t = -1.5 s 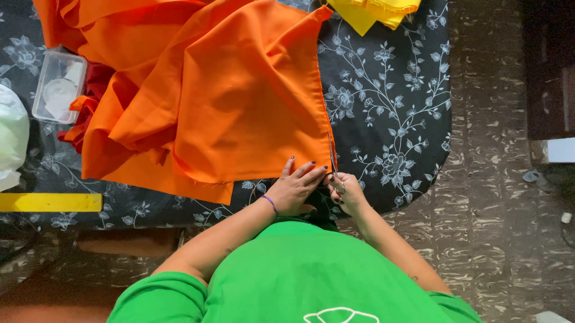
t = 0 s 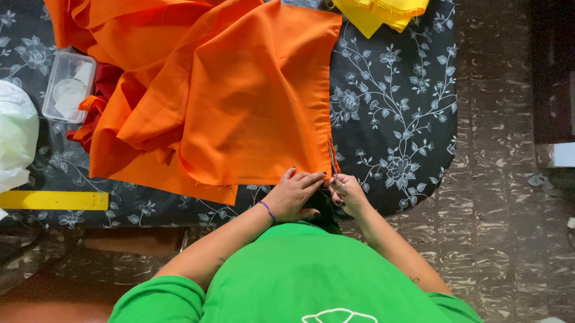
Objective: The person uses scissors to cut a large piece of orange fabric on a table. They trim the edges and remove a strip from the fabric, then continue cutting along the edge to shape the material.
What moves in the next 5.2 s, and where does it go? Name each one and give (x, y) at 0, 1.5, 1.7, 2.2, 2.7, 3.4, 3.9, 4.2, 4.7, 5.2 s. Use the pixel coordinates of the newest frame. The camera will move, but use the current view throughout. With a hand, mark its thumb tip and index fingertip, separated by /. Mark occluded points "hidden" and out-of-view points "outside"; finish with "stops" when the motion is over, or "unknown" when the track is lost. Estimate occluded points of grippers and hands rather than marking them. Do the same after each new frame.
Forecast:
metal scissors: (333, 169) (327, 172) (327, 172) (326, 173) (324, 175) (325, 163) (325, 163) (325, 163) (325, 159) (324, 158)
left hand: (318, 215)/(324, 179) (319, 213)/(319, 180) (319, 211)/(320, 179) (319, 211)/(320, 180) (318, 212)/(318, 181) (316, 216)/(317, 185) stops
right hand: (329, 174)/(329, 186) (316, 185)/(318, 186) (316, 185)/(318, 186) (313, 184)/(317, 187) (312, 185)/(315, 188) (313, 181)/(313, 178) (314, 184)/(313, 177) (313, 185)/(312, 176) (313, 173)/(312, 170) (311, 173)/(309, 168)

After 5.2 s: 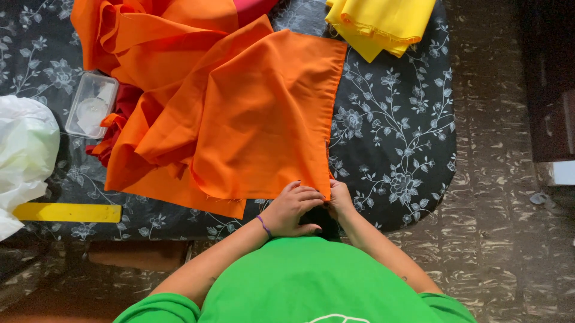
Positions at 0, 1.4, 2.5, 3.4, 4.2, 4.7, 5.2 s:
large orange fabric: (218, 112) (220, 111) (221, 104) (230, 97) (233, 97) (230, 97) (227, 97)
metal scissors: (329, 172) (329, 160) (328, 153) (330, 150) (330, 146) stops
left hand: (323, 231)/(323, 203) (322, 232)/(323, 207) (320, 230)/(321, 209) (319, 228)/(321, 212) (322, 229)/(323, 215) stops
right hand: (316, 187)/(315, 183) (315, 169)/(313, 168) (315, 161)/(313, 160) (315, 160)/(314, 155) (316, 158)/(313, 153) (316, 156)/(313, 151) (316, 153)/(314, 147)

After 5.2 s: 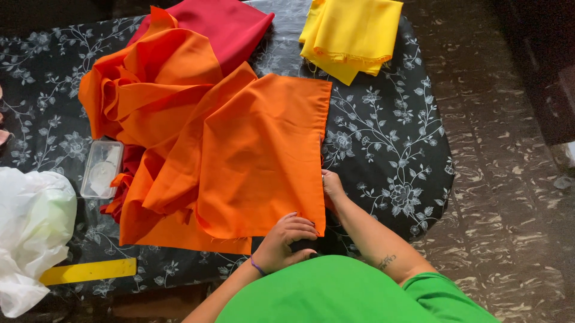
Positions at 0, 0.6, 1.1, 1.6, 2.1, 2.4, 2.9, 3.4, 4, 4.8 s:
metal scissors: (322, 163) (321, 161) (321, 158) (321, 158) (322, 154) (321, 154) (321, 153) (322, 151) (324, 150) (325, 142)
left hand: (317, 252)/(318, 241) (316, 253)/(317, 241) (312, 253)/(312, 243) (310, 253)/(312, 244) (306, 254)/(309, 246) (305, 254)/(308, 245) (304, 253)/(307, 245) (300, 253)/(304, 247) (300, 252)/(304, 246) (294, 254)/(298, 249)
right hand: (310, 176)/(308, 171) (311, 176)/(307, 170) (308, 169)/(306, 166) (309, 168)/(307, 166) (307, 162)/(305, 160) (305, 162)/(304, 160) (306, 163)/(304, 160) (306, 159)/(305, 156) (307, 158)/(305, 155) (311, 153)/(310, 150)

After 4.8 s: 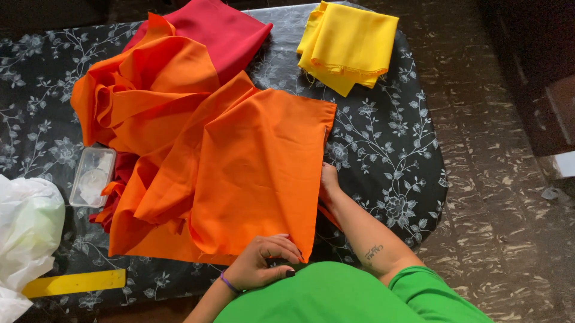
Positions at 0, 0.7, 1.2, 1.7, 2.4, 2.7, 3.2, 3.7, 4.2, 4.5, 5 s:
metal scissors: (324, 153) (325, 151) (325, 151) (327, 148) (327, 149) (328, 146) (329, 147) (330, 142) (337, 140) (366, 137) (385, 163)
long orange fabric strip: (328, 215) (328, 215) (328, 215) (328, 215) (328, 215) (328, 215) (328, 215) (328, 215) (316, 179) (343, 178) (375, 167)
left hand: (295, 271)/(299, 265) (288, 274)/(293, 271) (289, 275)/(292, 271) (287, 278)/(289, 275) (286, 279)/(287, 277) (284, 281)/(283, 281) (283, 280)/(282, 279) (281, 279)/(279, 280) (282, 277)/(282, 277) (287, 269)/(289, 264) (296, 268)/(300, 251)
right hand: (310, 164)/(309, 161) (312, 156)/(312, 160) (312, 157)/(313, 159) (315, 158)/(318, 161) (314, 159)/(315, 159) (316, 155)/(316, 153) (316, 155)/(317, 151) (319, 147)/(321, 151) (326, 148)/(328, 149) (349, 148)/(351, 151) (372, 179)/(388, 169)

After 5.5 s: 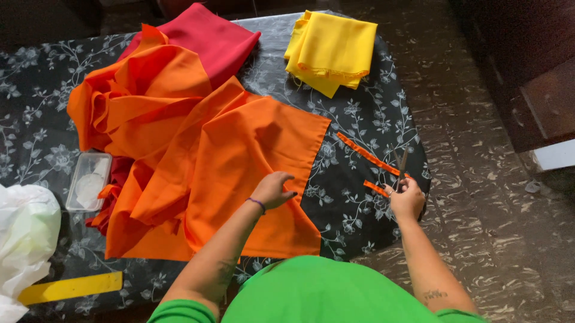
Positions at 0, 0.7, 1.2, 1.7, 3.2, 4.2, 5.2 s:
large orange fabric: (199, 154) (201, 146) (206, 140) (213, 118) (210, 122) (211, 118) (210, 116)
metal scissors: (402, 170) (335, 176) (329, 155) (334, 135) (321, 134) (320, 131) (318, 128)
long orange fabric strip: (382, 165) (371, 137) stops
left hand: (294, 192)/(294, 176) (311, 121)/(312, 117) (307, 108)/(310, 108) (311, 93)/(316, 91) (311, 91)/(315, 87) (312, 86)/(315, 84) (312, 85)/(315, 82)
right hand: (383, 187)/(399, 183) (328, 191)/(331, 186) (319, 167)/(323, 161) (324, 150)/(327, 143) (308, 146)/(310, 138) (305, 145)/(310, 138) (301, 141)/(308, 138)

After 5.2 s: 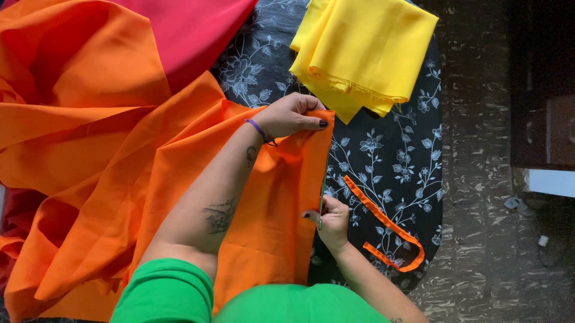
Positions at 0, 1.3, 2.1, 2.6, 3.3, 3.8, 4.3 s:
large orange fabric: (160, 175) (158, 175) (157, 178) (158, 179) (160, 182) (118, 208) (145, 201)
metal scissors: (322, 195) (325, 184) (331, 175) (341, 157) (349, 158) (373, 207) (345, 227)
short orange fabric sliver: hidden hidden hidden hidden (356, 136) (305, 153) (305, 153)
left hand: (324, 127)/(330, 122) (329, 129)/(334, 123) (329, 133)/(335, 128) (337, 133)/(340, 129) (334, 130)/(338, 129) (203, 237)/(204, 225) (226, 284)/(231, 271)
right hand: (295, 214)/(305, 204) (298, 198)/(307, 184) (302, 202)/(312, 183) (308, 193)/(318, 174) (319, 185)/(328, 180) (354, 234)/(379, 223) (358, 250)/(360, 247)

